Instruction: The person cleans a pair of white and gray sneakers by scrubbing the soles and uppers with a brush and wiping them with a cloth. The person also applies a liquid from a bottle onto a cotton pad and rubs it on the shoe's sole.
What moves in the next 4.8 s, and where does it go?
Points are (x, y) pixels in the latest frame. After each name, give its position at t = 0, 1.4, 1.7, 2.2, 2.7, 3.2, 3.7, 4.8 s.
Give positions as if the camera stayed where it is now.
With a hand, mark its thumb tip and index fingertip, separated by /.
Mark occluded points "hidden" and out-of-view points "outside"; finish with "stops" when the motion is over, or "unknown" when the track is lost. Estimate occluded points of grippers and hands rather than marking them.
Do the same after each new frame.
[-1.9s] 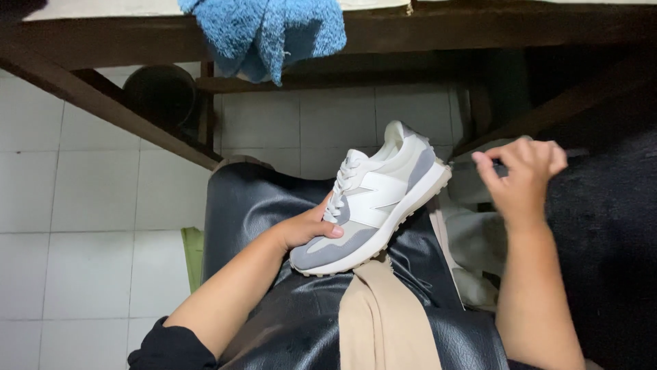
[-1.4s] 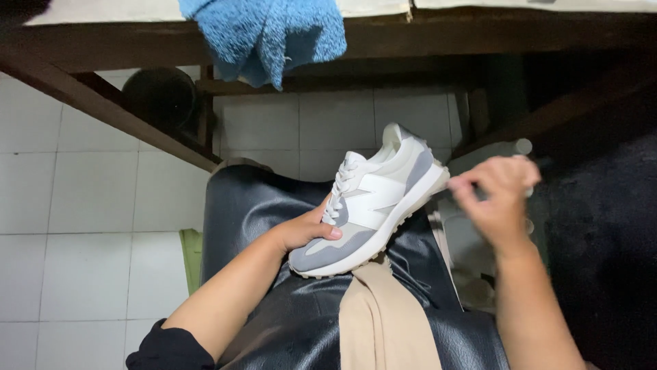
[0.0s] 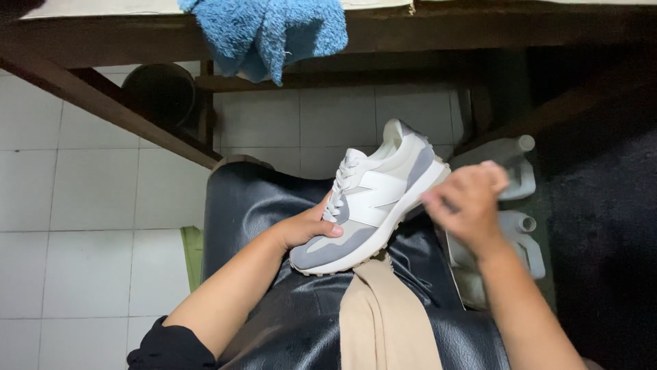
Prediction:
white and gray sneaker: (372, 205) (372, 204) (370, 203) (372, 204) (370, 203) (371, 204) (373, 203) (332, 122)
black cleaning brush: (452, 202) (463, 183) (438, 202) (496, 155) (455, 185) (469, 166) (487, 154) (651, 11)
left hand: (344, 236)/(346, 185) (346, 234)/(347, 184) (344, 233)/(344, 184) (345, 233)/(345, 183) (346, 234)/(346, 183) (346, 235)/(347, 184) (345, 234)/(347, 184) (294, 237)/(264, 113)
right hand: (427, 193)/(436, 200) (440, 171)/(448, 182) (412, 193)/(424, 198) (465, 147)/(476, 154) (431, 174)/(439, 184) (446, 155)/(454, 168) (459, 144)/(471, 153) (590, 32)/outside

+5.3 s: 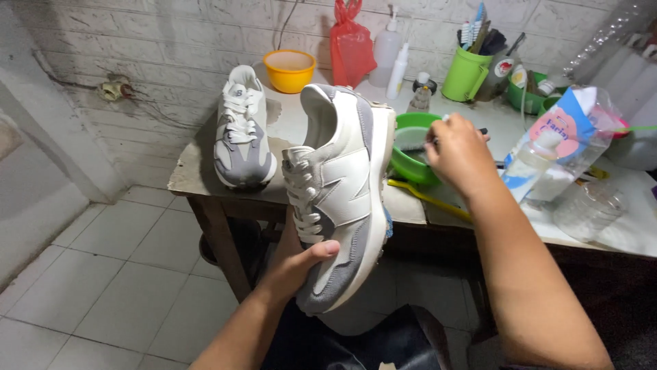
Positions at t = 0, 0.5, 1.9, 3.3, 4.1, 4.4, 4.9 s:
white and gray sneaker: (341, 195) (287, 208) (327, 259) (211, 224) (257, 196) (286, 228) (330, 246)
black cleaning brush: (447, 146) (455, 158) stops
blue terry cloth: (348, 203) (357, 191) (403, 192) (358, 320) (330, 153) stops
left hand: (340, 240)/(310, 181) (297, 268)/(263, 215) (329, 329)/(294, 261) (263, 289)/(225, 249) (280, 279)/(236, 229) (295, 310)/(264, 241) (303, 306)/(284, 246)
right hand: (427, 147)/(433, 144) (355, 166)/(364, 168) (420, 191)/(414, 172) (382, 317)/(368, 310) (340, 168)/(344, 133) (344, 287)/(345, 274) (419, 315)/(386, 242)

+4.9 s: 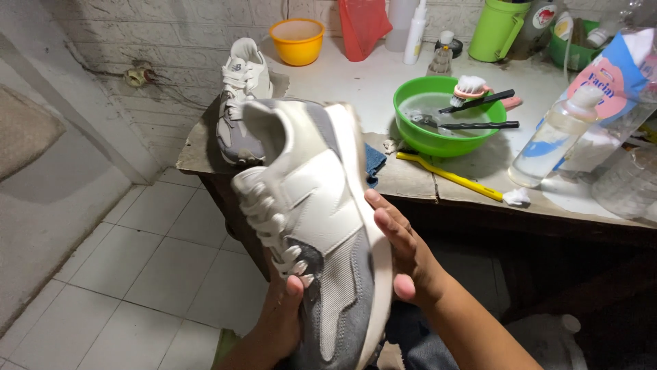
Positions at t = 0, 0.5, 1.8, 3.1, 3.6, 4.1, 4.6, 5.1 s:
white and gray sneaker: (320, 221) (344, 214) (359, 156) (364, 156) (353, 168) (375, 292) (430, 314) (430, 312)
black cleaning brush: (468, 125) (468, 125) (476, 104) (489, 131) (518, 136) (553, 272) (480, 347) (446, 366)
left hand: (290, 279)/(280, 221) (293, 231)/(297, 194) (326, 200)/(296, 216) (333, 196)/(293, 217) (316, 223)/(268, 251) (311, 328)/(271, 333) (401, 327)/(373, 327) (401, 330)/(385, 335)
right hand: (411, 292)/(379, 216) (418, 275)/(433, 210) (452, 122)/(455, 123) (495, 153)/(491, 133) (523, 155)/(525, 132) (547, 286)/(554, 261) (446, 341)/(471, 342) (408, 367)/(429, 366)

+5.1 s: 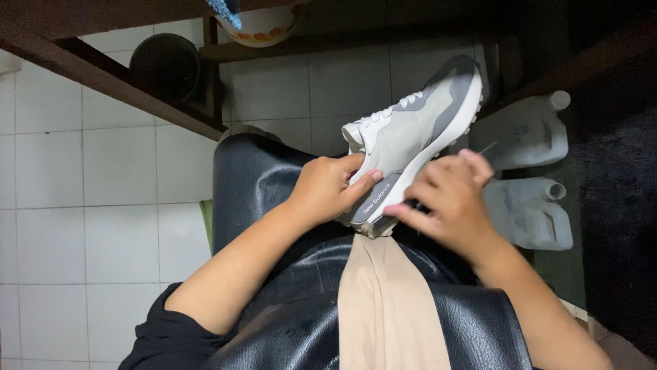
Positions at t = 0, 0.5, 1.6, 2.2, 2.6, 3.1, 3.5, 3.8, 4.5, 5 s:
black cleaning brush: (429, 195) (482, 157) (440, 195) (475, 158) (467, 181) (464, 178) (463, 173) (448, 185) (425, 202) (466, 167)
right hand: (387, 209)/(411, 201) (434, 162)/(457, 162) (406, 192)/(423, 191) (443, 154)/(459, 159) (440, 171)/(452, 178) (433, 173)/(446, 178) (429, 173)/(440, 178) (425, 173)/(435, 179) (397, 195)/(410, 202) (440, 156)/(452, 163)

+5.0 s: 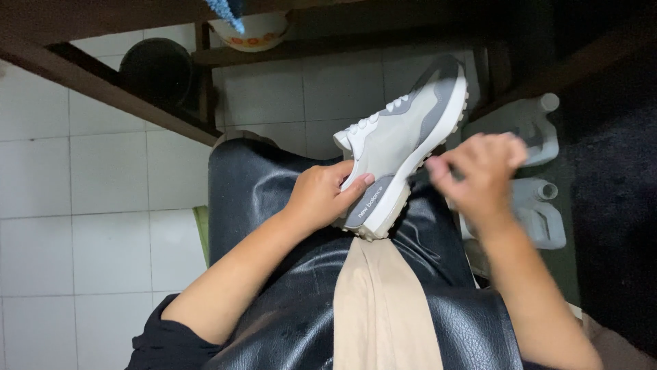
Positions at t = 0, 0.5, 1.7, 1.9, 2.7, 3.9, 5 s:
white and gray sneaker: (398, 146) (399, 145) (376, 156) (376, 160) (378, 163) (379, 169) (388, 169)
black cleaning brush: (460, 168) (425, 200) (492, 153) (436, 185) (480, 149) (469, 138) (500, 115)
left hand: (366, 178)/(357, 181) (365, 177)/(358, 179) (341, 162)/(328, 179) (338, 166)/(342, 170) (342, 172)/(345, 176) (345, 179)/(335, 189) (353, 179)/(334, 192)
right hand: (434, 158)/(446, 164) (404, 191)/(416, 201) (471, 142)/(478, 151) (409, 181)/(422, 185) (459, 135)/(472, 145) (424, 146)/(440, 158) (469, 102)/(485, 123)

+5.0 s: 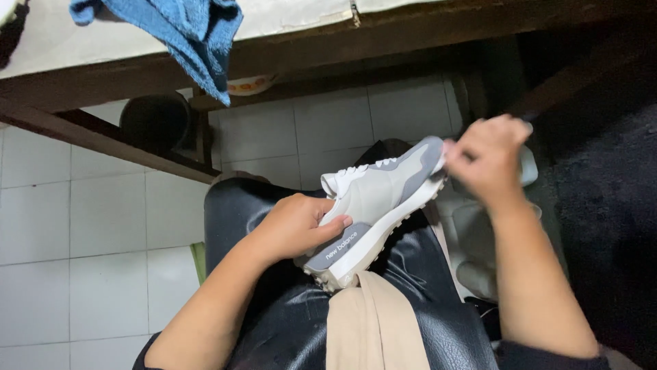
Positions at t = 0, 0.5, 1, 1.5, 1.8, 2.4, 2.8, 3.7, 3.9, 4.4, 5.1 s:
black cleaning brush: (472, 153) (465, 163) (486, 141) (500, 124) (506, 123) (491, 133) (495, 141) (513, 149) (506, 149) (518, 147) (519, 128)
left hand: (342, 218)/(324, 231) (342, 219)/(325, 232) (347, 222)/(314, 229) (348, 227)/(313, 231) (347, 225)/(313, 232) (353, 225)/(317, 230) stops
right hand: (444, 142)/(460, 160) (433, 154)/(453, 172) (459, 132)/(471, 145) (479, 114)/(492, 128) (486, 115)/(492, 123) (469, 128)/(481, 140) (473, 129)/(484, 148) (484, 135)/(499, 160) (481, 138)/(491, 157) (498, 128)/(507, 154) (498, 115)/(508, 132)

